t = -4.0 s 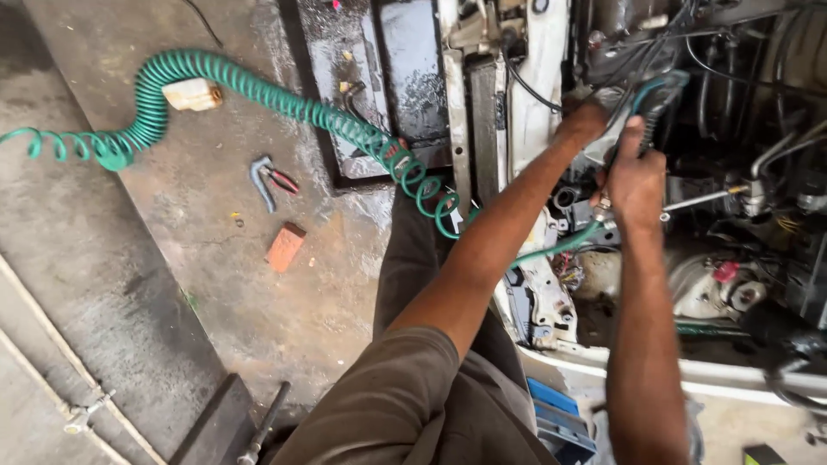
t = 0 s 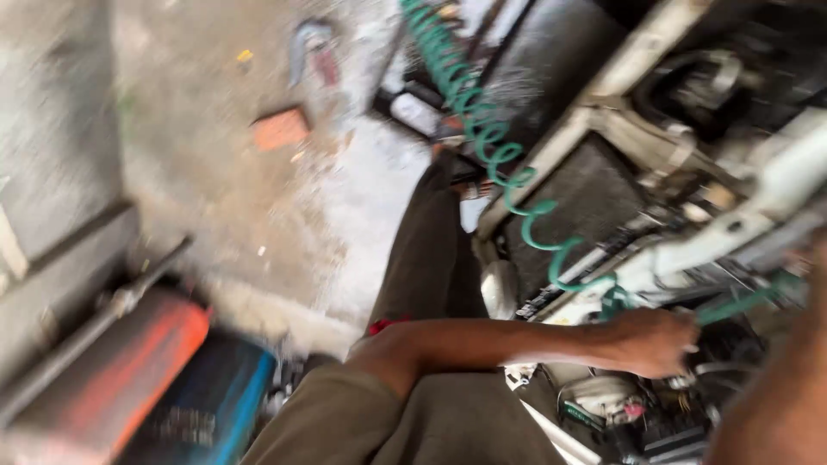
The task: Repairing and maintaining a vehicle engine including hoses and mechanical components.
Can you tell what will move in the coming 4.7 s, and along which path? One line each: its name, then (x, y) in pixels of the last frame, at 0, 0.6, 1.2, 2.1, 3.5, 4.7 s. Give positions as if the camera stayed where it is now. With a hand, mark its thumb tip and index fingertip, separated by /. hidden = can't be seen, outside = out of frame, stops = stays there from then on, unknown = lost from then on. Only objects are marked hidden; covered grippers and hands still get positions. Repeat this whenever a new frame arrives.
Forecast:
air blow gun: hidden (793, 364) outside (772, 367) outside (746, 397)
green coiled air hose: (494, 149) (507, 61) (582, 159) (565, 223) (528, 172) (534, 216)
left hand: (673, 350)/(680, 333) (598, 392)/(595, 378) (653, 397)/(659, 385) (603, 412)/(606, 399) (647, 392)/(649, 381) (576, 408)/(584, 394)
right hand: (816, 148)/(795, 170) (809, 360)/(725, 353) outside/(824, 341) (789, 375)/(737, 346) outside/(797, 340) (754, 386)/(705, 381)

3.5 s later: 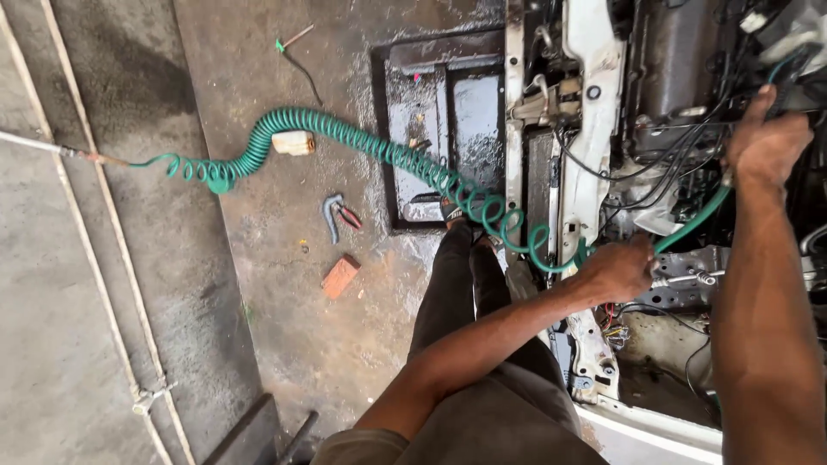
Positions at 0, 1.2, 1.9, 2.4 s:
air blow gun: (771, 103) (775, 219) (732, 222) (715, 253)
green coiled air hose: (388, 152) (408, 175) (428, 177) (455, 175)
left hand: (643, 271)/(643, 261) (607, 339)/(612, 323) (612, 297)/(610, 304) (654, 201)/(645, 211)
right hand: (766, 84)/(754, 132) (761, 200)/(724, 234) (730, 211)/(704, 246) (718, 253)/(689, 277)

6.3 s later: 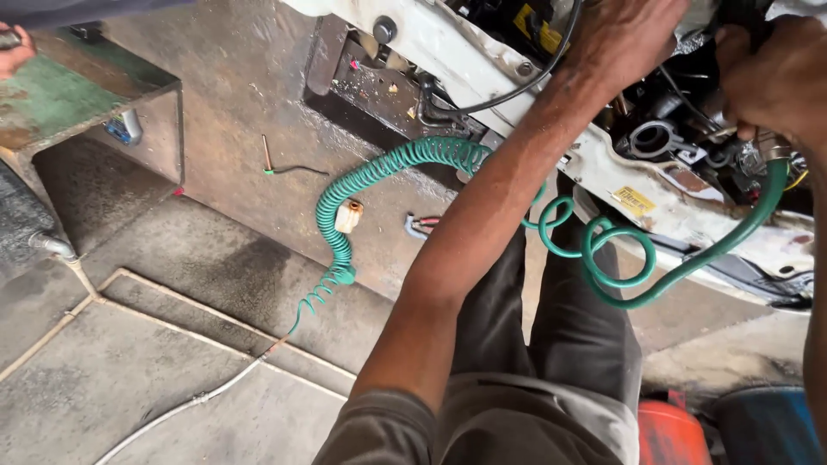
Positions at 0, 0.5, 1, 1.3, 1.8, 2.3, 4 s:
air blow gun: (749, 32) (768, 27) (799, 0) outside outside outside hidden
green coiled air hose: (407, 155) (414, 147) (448, 129) (472, 134) (510, 132) (464, 144) hidden
right hand: (750, 29)/(759, 78) (749, 21)/(743, 66) outside/(756, 18) outside outside outside unknown

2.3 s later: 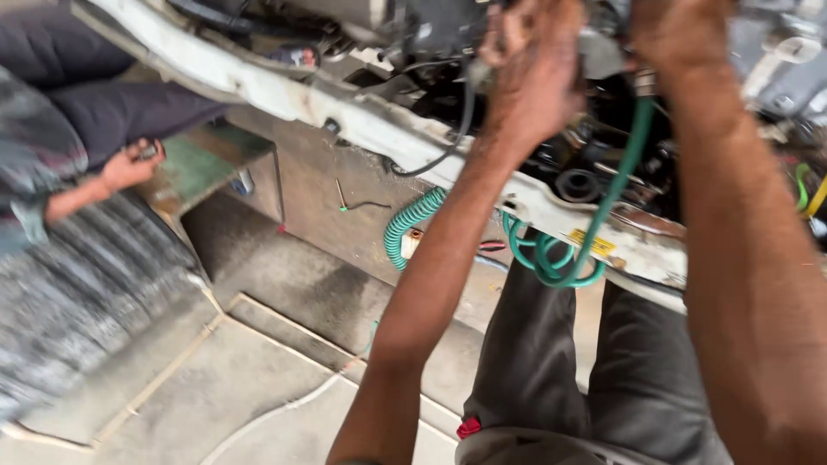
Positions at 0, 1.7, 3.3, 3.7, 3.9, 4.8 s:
air blow gun: (640, 32) hidden hidden (605, 3) outside outside
green coiled air hose: (420, 209) hidden (385, 209) (363, 192) (360, 186) (375, 189)

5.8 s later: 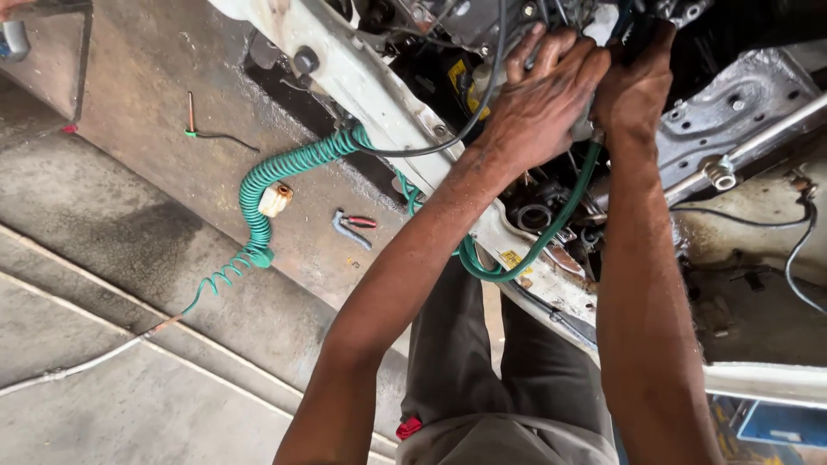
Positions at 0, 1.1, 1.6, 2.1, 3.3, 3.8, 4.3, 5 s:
air blow gun: (636, 32) hidden hidden hidden (681, 182) (712, 145) (723, 135) (635, 83)
green coiled air hose: (329, 147) hidden hidden (319, 164) (388, 180) (464, 194) (487, 190) (399, 169)

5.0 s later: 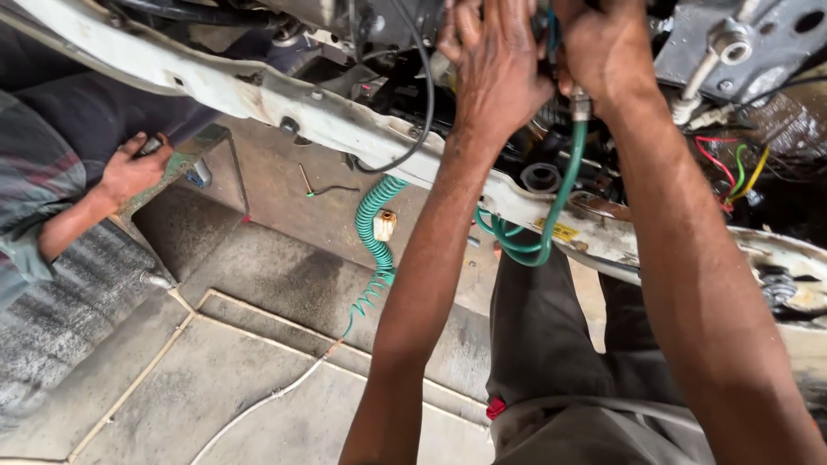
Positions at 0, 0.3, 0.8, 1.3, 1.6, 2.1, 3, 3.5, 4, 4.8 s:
air blow gun: (569, 26) (570, 27) (567, 25) (566, 27) (564, 27) (565, 27) (565, 31) (567, 26) (567, 29) (629, 31)
green coiled air hose: (385, 190) (376, 186) (370, 187) (372, 187) (371, 185) (369, 186) (370, 185) (369, 185) (367, 185) (354, 188)
left hand: (545, 69)/outside (538, 72)/outside (538, 64)/outside (543, 66)/outside (544, 63)/outside (544, 67)/outside (545, 64)/outside (538, 67)/outside (536, 59)/outside (553, 59)/(547, 6)
right hand: outside/(551, 27) outside/(556, 28) outside/(549, 14) outside/(549, 19) outside/(552, 19) outside/(555, 19) outside/(552, 21) outside/(557, 18) outside/(553, 20) (603, 28)/(614, 7)

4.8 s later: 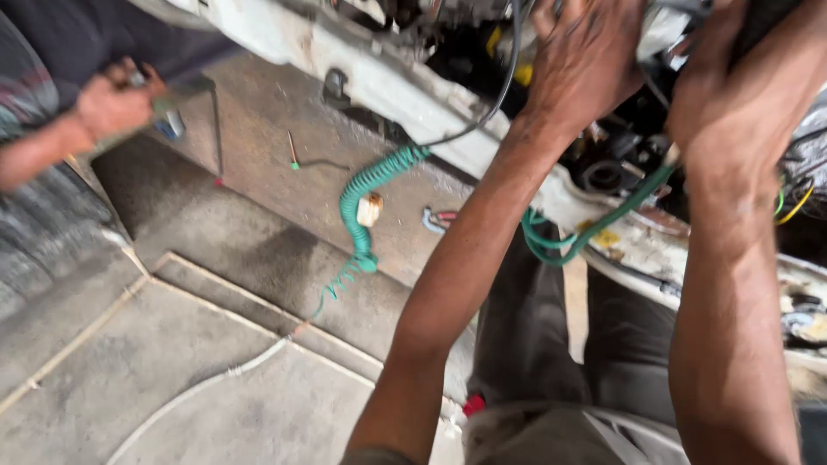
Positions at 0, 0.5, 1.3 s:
left hand: (623, 56)/outside (628, 42)/(642, 1) (638, 42)/outside
right hand: (728, 24)/(744, 3) (711, 46)/(728, 32) (776, 36)/(777, 30)

